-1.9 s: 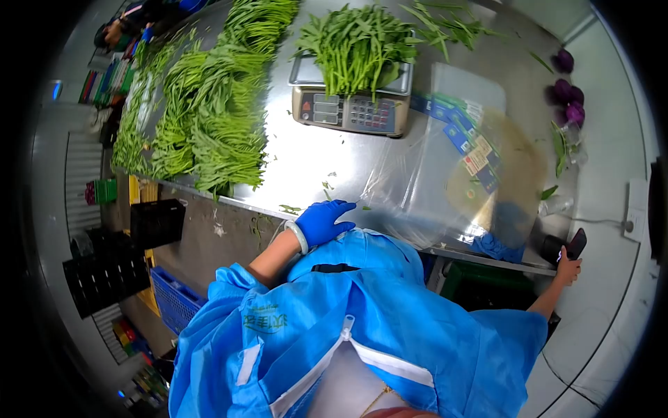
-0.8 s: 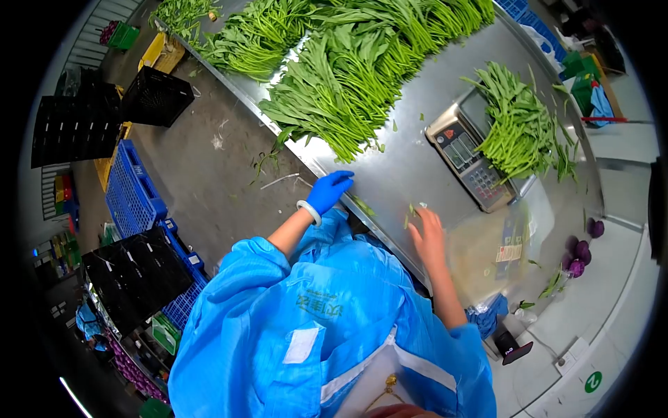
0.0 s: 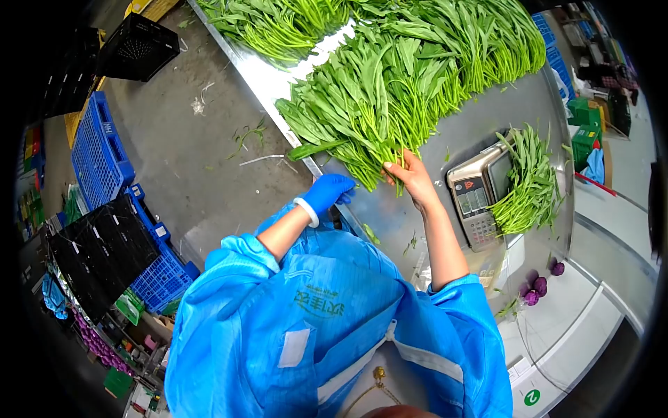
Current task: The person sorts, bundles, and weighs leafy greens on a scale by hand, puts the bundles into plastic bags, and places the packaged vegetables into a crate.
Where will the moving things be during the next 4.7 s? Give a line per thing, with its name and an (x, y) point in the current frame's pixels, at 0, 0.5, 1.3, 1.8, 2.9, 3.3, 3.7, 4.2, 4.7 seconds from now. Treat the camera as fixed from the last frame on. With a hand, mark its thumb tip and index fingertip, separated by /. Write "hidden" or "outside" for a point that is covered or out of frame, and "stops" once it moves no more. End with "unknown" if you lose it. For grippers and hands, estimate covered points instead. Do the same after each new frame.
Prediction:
small handful of water spinach: (382, 127) (392, 125) (420, 109) (483, 115) (546, 177) hidden hidden hidden hidden
handful of water spinach: (344, 141) (346, 136) (344, 128) (348, 119) (407, 117) (395, 125) (383, 124) (368, 122) (377, 111)
leafy sprig: hidden hidden hidden hidden hidden (408, 156) (405, 160) (402, 177) (403, 192)
left hand: (350, 184)/(355, 187) (366, 160)/(374, 154) (367, 156)/(372, 150) (364, 141)/(369, 134) (410, 162)/(413, 148) (401, 171)/(401, 155) (395, 176)/(396, 160) (367, 140)/(376, 147) (376, 144)/(381, 145)
right hand: (386, 164)/(385, 160) (389, 162)/(392, 155) (430, 153)/(421, 145) (495, 166)/(477, 158) (507, 195)/(518, 191) (412, 160)/(413, 156) (404, 162)/(405, 168) (406, 184)/(401, 179) (408, 217)/(408, 218)

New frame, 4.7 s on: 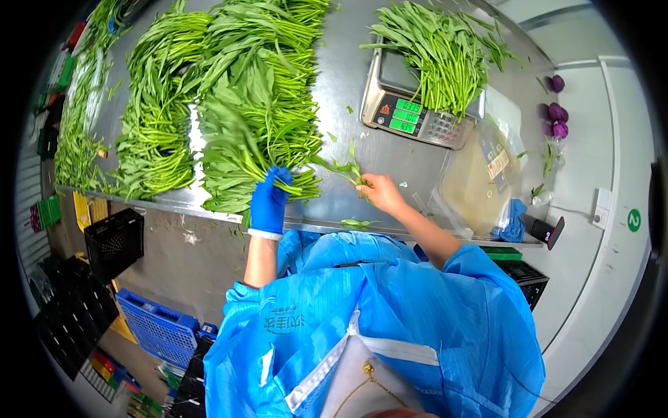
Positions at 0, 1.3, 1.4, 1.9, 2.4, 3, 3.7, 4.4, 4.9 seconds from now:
large bundle of water spinach: (440, 57) (440, 57) (440, 57) (440, 57) (438, 58) (454, 46) (493, 155) stops
leafy sprig: (344, 170) (524, 157) stops
left hand: (268, 174)/(276, 168) (466, 203)/(475, 182) (468, 201)/(475, 179) (425, 96)/(422, 92) (419, 56)/(414, 56) (461, 53)/(450, 46) (492, 173)/(486, 160) (451, 163)/(444, 149) (451, 166)/(445, 151)
right hand: (358, 188)/(361, 188) (536, 160)/(541, 156) (524, 173)/(529, 166) (506, 161)/(506, 151) (472, 70)/(470, 76) (475, 66)/(482, 68) (494, 183)/(496, 183) (511, 203)/(513, 198) (506, 200)/(509, 195)

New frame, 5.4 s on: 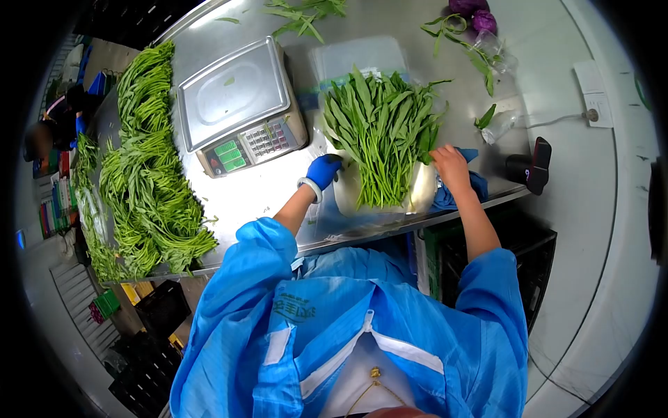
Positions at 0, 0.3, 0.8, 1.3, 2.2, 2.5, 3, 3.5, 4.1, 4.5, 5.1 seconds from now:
large bundle of water spinach: (382, 134) (391, 150) (373, 177) (391, 148) (399, 261) (396, 244) (383, 216) (345, 254) (338, 267) (333, 273) (306, 289)
translucent beige wrapping sheet: (382, 169) (374, 155) (371, 170) (397, 144) (397, 258) (394, 248) (374, 211) (351, 199) (358, 219) (375, 207) (451, 108)
clear plastic bag with blue label: (362, 127) (362, 127) (362, 127) (365, 161) (380, 127) (387, 144) (393, 167) (351, 222) (349, 239) (358, 239) (353, 247)
left hand: (339, 164)/(344, 161) (340, 165)/(338, 161) (340, 203)/(341, 173) (340, 226)/(356, 206) (372, 168)/(377, 165) (403, 226)/(411, 221) (380, 195)/(364, 157) (306, 229)/(331, 244) (266, 270)/(288, 284) (287, 284)/(300, 296) (253, 294)/(282, 307)
right hand: (436, 163)/(432, 158) (363, 194)/(365, 192) (347, 204)/(336, 194) (397, 170)/(399, 126) (412, 240)/(397, 246) (414, 213)/(397, 214) (403, 197)/(391, 187) (377, 288)/(388, 255) (415, 276)/(418, 277) (308, 324)/(321, 326) (431, 280)/(427, 258)

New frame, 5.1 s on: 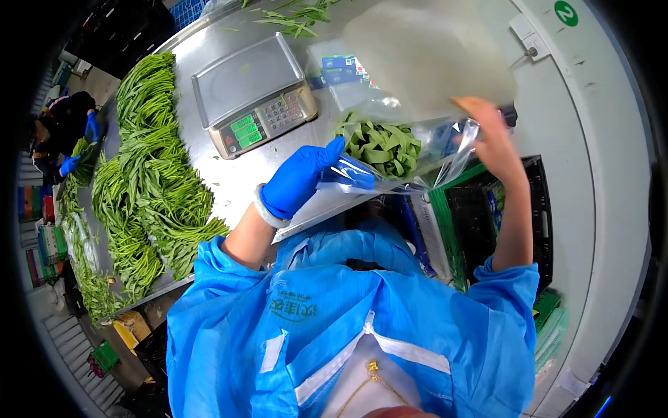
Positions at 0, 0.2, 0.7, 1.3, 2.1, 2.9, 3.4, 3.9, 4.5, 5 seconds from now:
large bundle of water spinach: (380, 146) (378, 133) (368, 180) (366, 186) (358, 183) (362, 184) (356, 180) (351, 177) (344, 172) (357, 170)
translucent beige wrapping sheet: (430, 61) (389, 77) stops
clear plastic bag with blue label: (391, 155) (379, 138) (371, 191) (369, 198) (361, 195) (364, 194) (356, 180) (351, 177) (344, 172) (357, 170)
left hand: (339, 139)/(361, 170) (332, 118)/(356, 134) (348, 252)/(357, 254) (354, 269)/(357, 263) (340, 257)/(334, 238) (341, 260)/(351, 245) (323, 213)/(329, 223) (322, 208)/(325, 224) (310, 203)/(313, 204) (327, 191)/(339, 190)
right hand: (467, 136)/(459, 102) (421, 117)/(418, 99) (418, 220)/(414, 215) (359, 275)/(359, 270) (409, 257)/(407, 246) (407, 233)/(401, 230) (397, 205)/(399, 208) (382, 168)/(372, 167) (378, 208)/(369, 193) (385, 205)/(374, 191)

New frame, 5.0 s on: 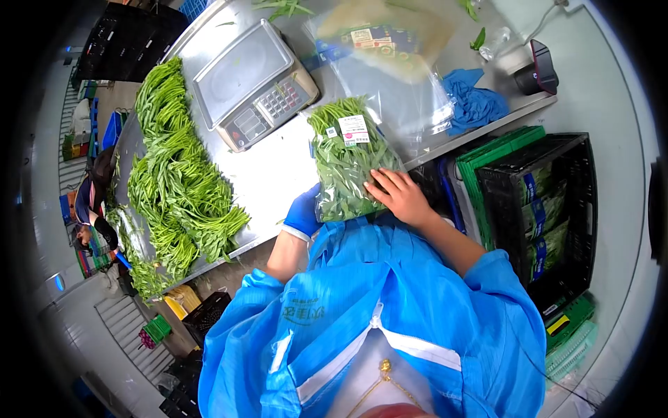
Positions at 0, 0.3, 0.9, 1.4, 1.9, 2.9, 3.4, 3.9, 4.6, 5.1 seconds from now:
large bundle of water spinach: (351, 159) (371, 169) (539, 161) (568, 277) (557, 282) hidden hidden hidden hidden hidden
clear plastic bag with blue label: (351, 159) (371, 169) (539, 161) (566, 278) (556, 282) hidden hidden hidden hidden hidden
left hand: (319, 184)/(335, 181) (312, 177)/(316, 171) (523, 162)/(523, 142) (577, 235)/(583, 223) (531, 253)/(541, 253) (591, 366)/(613, 354) outside (226, 390)/(221, 384) (225, 379)/(214, 358) (227, 254)/(229, 246)
right hand: (383, 197)/(369, 183) (434, 176)/(419, 159) (582, 271)/(596, 209) (560, 302)/(560, 293) (554, 299)/(555, 295) (596, 322)/(603, 332) (513, 372)/(510, 393) (373, 395)/(350, 414) (378, 333)/(354, 345) (234, 186)/(227, 185)

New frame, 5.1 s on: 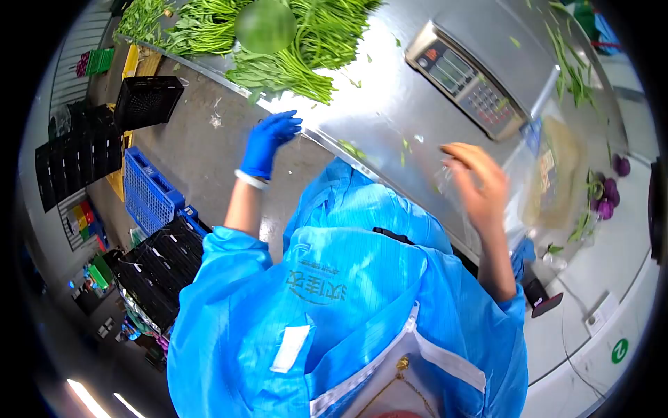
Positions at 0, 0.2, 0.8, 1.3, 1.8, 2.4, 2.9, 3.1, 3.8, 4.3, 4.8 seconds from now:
bunch of water spinach: (282, 75) (282, 75) (279, 83) (248, 79) (245, 83) (264, 97) (207, 77) (249, 81) (238, 71) (236, 65) (256, 48)
left hand: (285, 121)/(293, 114) (287, 110)/(290, 103) (281, 95)/(294, 86) (271, 93)/(272, 82) (266, 86)/(280, 74) (281, 93)/(283, 82) (233, 72)/(228, 64) (268, 81)/(268, 77) (250, 69)/(256, 63) (249, 58)/(251, 55) (283, 34)/(288, 30)
right hand: (454, 165)/(450, 150) (353, 121)/(351, 99) (305, 74)/(311, 70) (281, 89)/(291, 81) (174, 93)/(166, 81) unknown

